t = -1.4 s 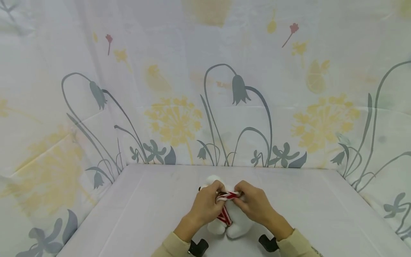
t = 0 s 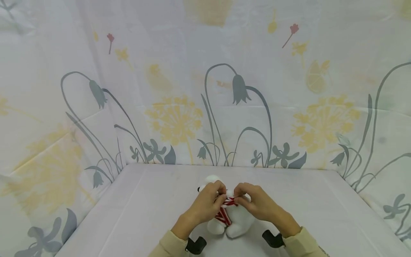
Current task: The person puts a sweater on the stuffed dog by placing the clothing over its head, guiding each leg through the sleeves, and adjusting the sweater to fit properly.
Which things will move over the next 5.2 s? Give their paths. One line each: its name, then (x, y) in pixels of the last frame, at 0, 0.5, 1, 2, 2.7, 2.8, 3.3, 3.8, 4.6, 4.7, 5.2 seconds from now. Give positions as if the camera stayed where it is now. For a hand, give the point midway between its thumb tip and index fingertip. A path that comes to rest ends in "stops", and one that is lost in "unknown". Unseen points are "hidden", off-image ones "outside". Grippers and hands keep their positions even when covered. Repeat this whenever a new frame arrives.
white stuffed dog: (228, 209) (228, 209) (229, 209) (224, 191) (222, 196) (222, 194) (216, 186) (220, 184) (220, 183) (222, 182) (226, 183)
red and white striped sweater: (227, 206) (227, 209) (229, 207) (225, 193) (225, 196) (225, 195) (223, 192) (223, 192) (227, 189) (225, 189) (223, 188)
left hand: (227, 195) (230, 198) (228, 194) (223, 188) (225, 186) (226, 185) (227, 190) (223, 187) (230, 191) (228, 191) (216, 189)
right hand: (237, 199) (233, 196) (234, 195) (241, 182) (239, 185) (241, 184) (236, 192) (238, 189) (230, 198) (229, 200) (234, 186)

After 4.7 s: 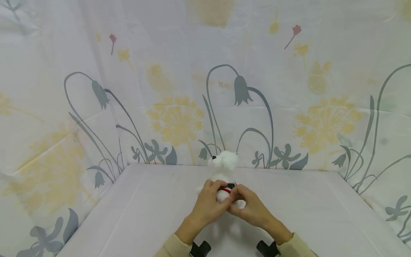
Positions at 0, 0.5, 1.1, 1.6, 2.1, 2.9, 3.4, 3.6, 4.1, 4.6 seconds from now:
white stuffed dog: (223, 182) (227, 183) (232, 184) (239, 191) (231, 191) (222, 189) (225, 187) stops
red and white striped sweater: (226, 189) (225, 189) (229, 189) (235, 193) (229, 193) stops
left hand: (230, 191) (218, 189) (219, 196) (219, 194) (229, 194) (219, 191) (221, 194) (222, 195) stops
right hand: (230, 200) (236, 186) (239, 188) (243, 186) (237, 190) (231, 197) stops

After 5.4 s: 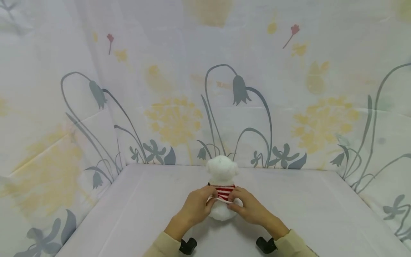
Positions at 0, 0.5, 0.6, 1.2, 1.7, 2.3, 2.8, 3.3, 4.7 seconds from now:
red and white striped sweater: (223, 193) (222, 196) (222, 194) (221, 196) (221, 196) (222, 198) (222, 198) (223, 197) (232, 199)
left hand: (219, 198) (217, 204) (215, 204) (215, 203) (213, 207) (211, 205) (213, 215) (219, 209) (225, 207)
right hand: (230, 205) (233, 204) (233, 204) (233, 202) (236, 204) (238, 203) (239, 203) (237, 203) (239, 191)

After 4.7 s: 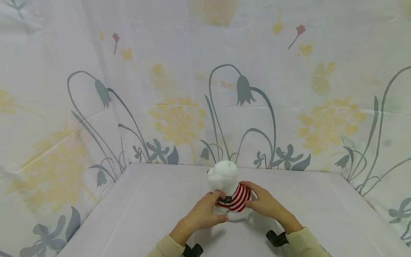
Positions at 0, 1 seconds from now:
left hand: (228, 207) (222, 168)
right hand: (243, 191) (229, 183)

